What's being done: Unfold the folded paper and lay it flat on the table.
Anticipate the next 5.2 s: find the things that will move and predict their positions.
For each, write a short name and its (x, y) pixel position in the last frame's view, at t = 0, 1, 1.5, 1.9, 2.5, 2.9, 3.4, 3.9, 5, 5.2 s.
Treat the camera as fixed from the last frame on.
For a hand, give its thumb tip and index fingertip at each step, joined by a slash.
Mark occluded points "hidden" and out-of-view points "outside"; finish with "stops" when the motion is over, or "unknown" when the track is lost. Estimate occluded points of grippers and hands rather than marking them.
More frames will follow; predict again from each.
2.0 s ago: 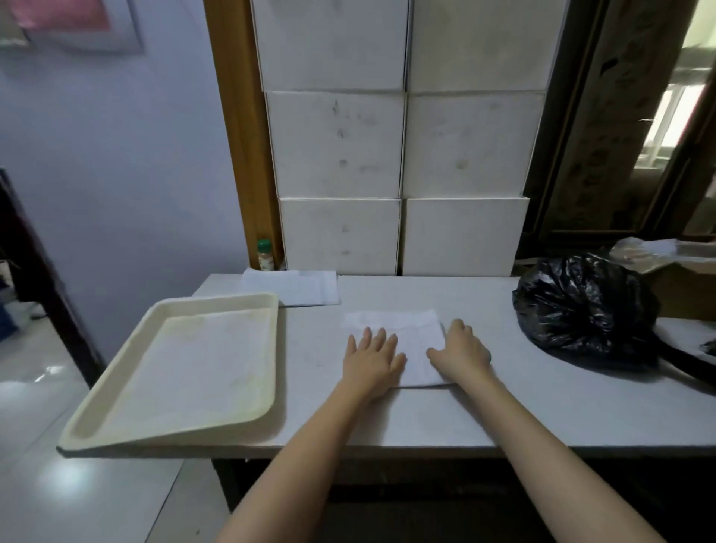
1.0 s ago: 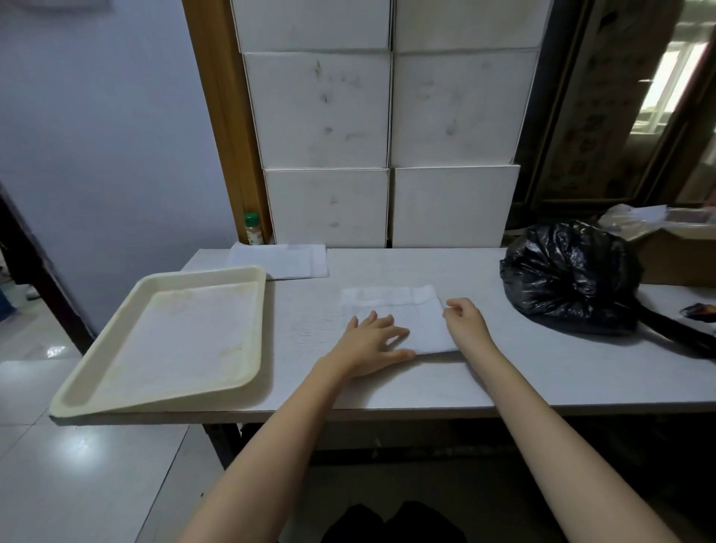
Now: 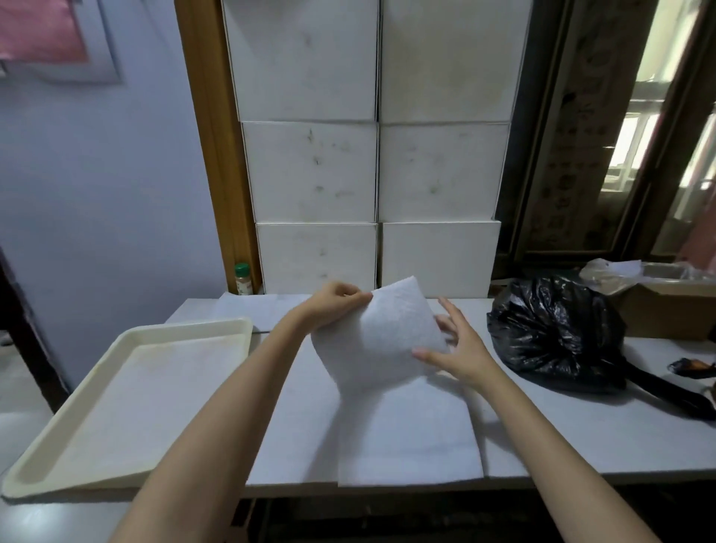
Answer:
white paper pad with gray center: (394, 381) (392, 394) (381, 359) (349, 337) (395, 374) (404, 382) (417, 387) (359, 384) (341, 387) (338, 385)
left hand: (372, 292)/(368, 309) (420, 425)/(398, 372) (380, 368)/(384, 338) (330, 377)/(342, 377) (401, 437)/(393, 432) (428, 404)/(407, 387) (459, 453)/(423, 394) (296, 353)/(277, 329) (329, 373)/(315, 352) (321, 375)/(307, 355)
right hand: (412, 350)/(433, 306) (450, 378)/(423, 358) (410, 349)/(430, 328) (409, 336)/(410, 320) (400, 384)/(394, 367) (439, 387)/(464, 379) (452, 390)/(462, 379) (351, 380)/(358, 365) (351, 387)/(364, 365) (347, 381)/(358, 360)

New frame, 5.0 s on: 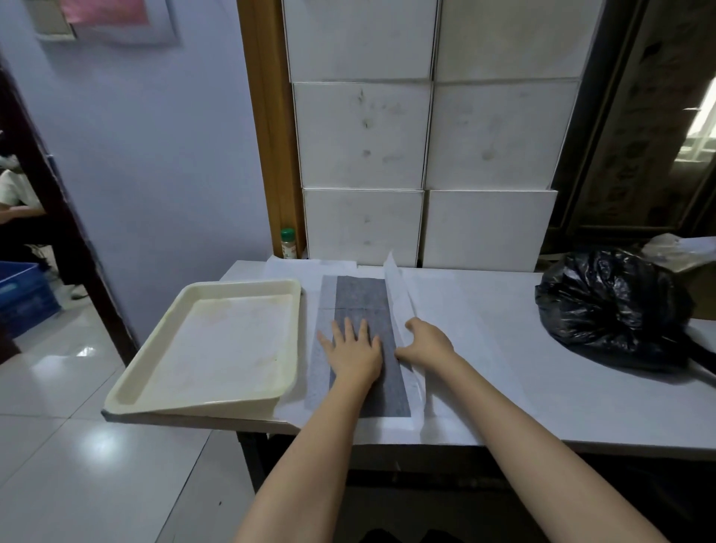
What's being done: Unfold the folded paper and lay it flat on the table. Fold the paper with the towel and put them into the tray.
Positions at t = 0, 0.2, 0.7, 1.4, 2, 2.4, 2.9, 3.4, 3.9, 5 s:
white paper pad with gray center: (386, 347) (383, 345) (402, 345) (448, 350) (445, 351) (439, 352) (419, 357) (429, 355) (426, 352) (439, 341)
left hand: (375, 333)/(361, 313) (368, 334)/(353, 316) (361, 334)/(348, 314) (358, 335)/(346, 315) (379, 328)/(370, 312) (366, 333)/(360, 315) (341, 339)/(338, 322) (338, 304)/(335, 298) (325, 307)/(325, 303) (320, 270)/(324, 274)
right hand: (397, 347)/(409, 328) (393, 342)/(403, 324) (479, 319)/(480, 303) (587, 340)/(589, 329) (474, 330)/(481, 310) (470, 339)/(478, 319) (447, 344)/(458, 322) (518, 320)/(514, 308) (523, 321)/(518, 315) (556, 288)/(550, 292)

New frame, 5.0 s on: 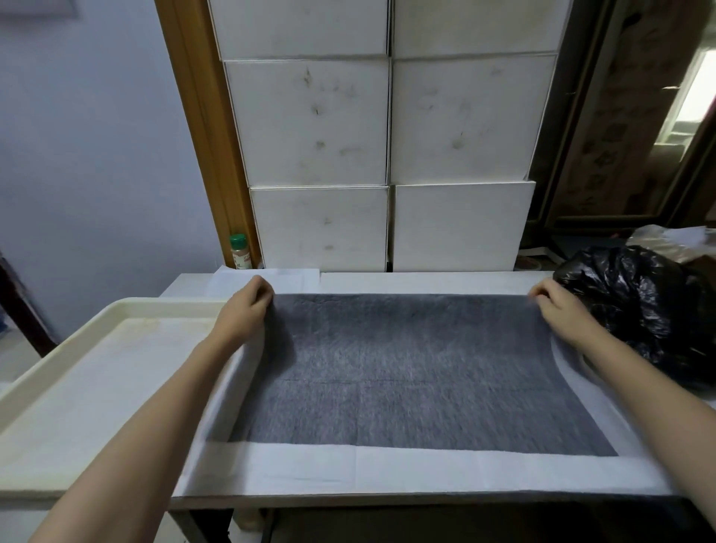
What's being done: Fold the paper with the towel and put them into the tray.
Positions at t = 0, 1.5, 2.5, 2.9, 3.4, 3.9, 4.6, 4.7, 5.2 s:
white paper pad with gray center: (408, 364) (418, 366) (399, 364) (403, 370) (402, 366) (400, 385) (416, 385) stops
left hand: (265, 287)/(271, 293) (383, 318)/(377, 301) (308, 356)/(274, 331) (350, 392)/(322, 369) (322, 416)/(303, 441) (307, 451)/(309, 415) (284, 407)/(282, 409) (284, 411)/(280, 413) (281, 413)/(281, 412)
right hand: (538, 294)/(531, 299) (404, 318)/(412, 301) (469, 290)/(472, 279) (485, 294)/(474, 286) (515, 323)/(508, 318) (550, 367)/(534, 351) (564, 413)/(563, 414) (564, 414)/(559, 414) (566, 412)/(560, 407)

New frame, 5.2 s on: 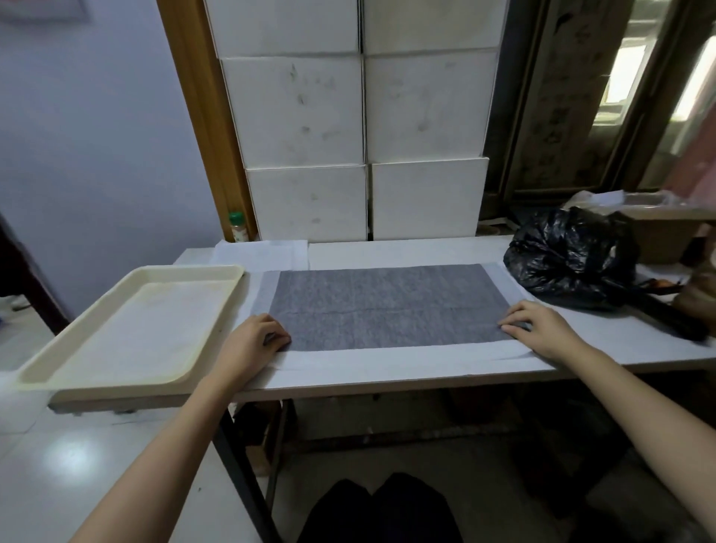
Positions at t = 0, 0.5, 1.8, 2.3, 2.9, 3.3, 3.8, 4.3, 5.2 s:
white paper pad with gray center: (389, 312) (388, 313) (394, 302) (395, 293) (394, 305) (392, 311) (391, 315) (391, 312) (391, 307)
left hand: (285, 340)/(286, 340) (281, 340)/(285, 341) (271, 346)/(278, 328) (240, 353)/(276, 328) (269, 335)/(327, 322) (232, 379)/(243, 351) (276, 323)/(276, 305) (371, 344)/(370, 325) (305, 377)/(329, 357)
right hand: (504, 329)/(501, 327) (509, 328)/(505, 327) (522, 309)/(508, 303) (540, 314)/(521, 290) (525, 323)/(517, 310) (497, 328)/(490, 311) (460, 319)/(462, 310) (387, 347)/(382, 321) (428, 353)/(421, 348)

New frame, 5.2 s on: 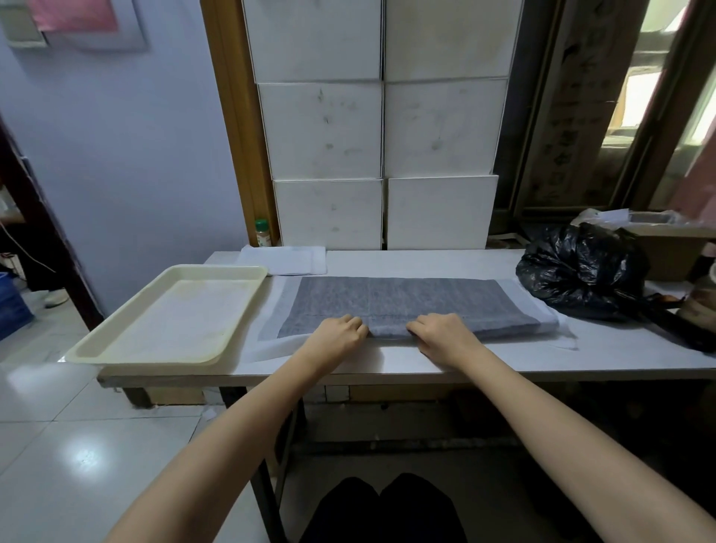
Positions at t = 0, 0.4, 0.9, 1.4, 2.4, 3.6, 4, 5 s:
white paper pad with gray center: (403, 308) (407, 305) (399, 309) (402, 313) (404, 310) (403, 298) (400, 289) (404, 306)
left hand: (321, 368)/(344, 351) (345, 347)/(346, 337) (302, 319)/(311, 317) (327, 336)/(328, 325) (312, 326)/(311, 325) (316, 282)/(316, 283) (312, 272)/(311, 270) (252, 349)/(277, 326)
right hand: (436, 352)/(429, 347) (455, 347)/(436, 336) (470, 339)/(460, 325) (473, 326)/(470, 315) (478, 331)/(475, 333) (494, 282)/(493, 288) (488, 274)/(488, 276) (561, 335)/(539, 327)

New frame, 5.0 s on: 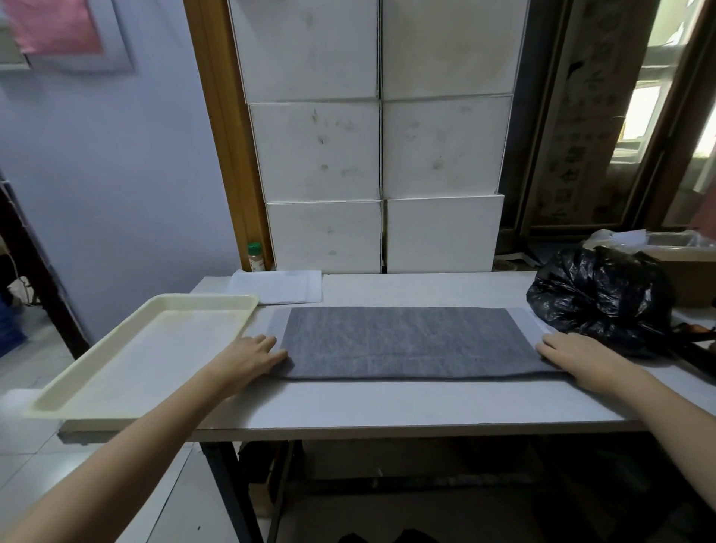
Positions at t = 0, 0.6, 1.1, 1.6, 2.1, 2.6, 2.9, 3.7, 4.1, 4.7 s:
white paper pad with gray center: (406, 343) (413, 344) (400, 344) (392, 352) (392, 361) (404, 383) (408, 406) (416, 319) (380, 346) (398, 371)
left hand: (237, 392)/(266, 365) (306, 351)/(311, 328) (378, 363)/(372, 339) (356, 362)/(328, 357) (355, 484)/(363, 395) (298, 445)/(321, 388) (281, 441)/(317, 396) (364, 434)/(375, 409) (378, 407)/(343, 428) (375, 403)/(358, 351)
right hand: (582, 375)/(557, 365) (559, 350)/(546, 345) (404, 354)/(412, 331) (451, 355)/(450, 332) (454, 392)/(450, 338) (482, 449)/(462, 368) (530, 459)/(485, 402) (423, 204)/(431, 211) (348, 292)/(350, 268) (428, 419)/(395, 394)

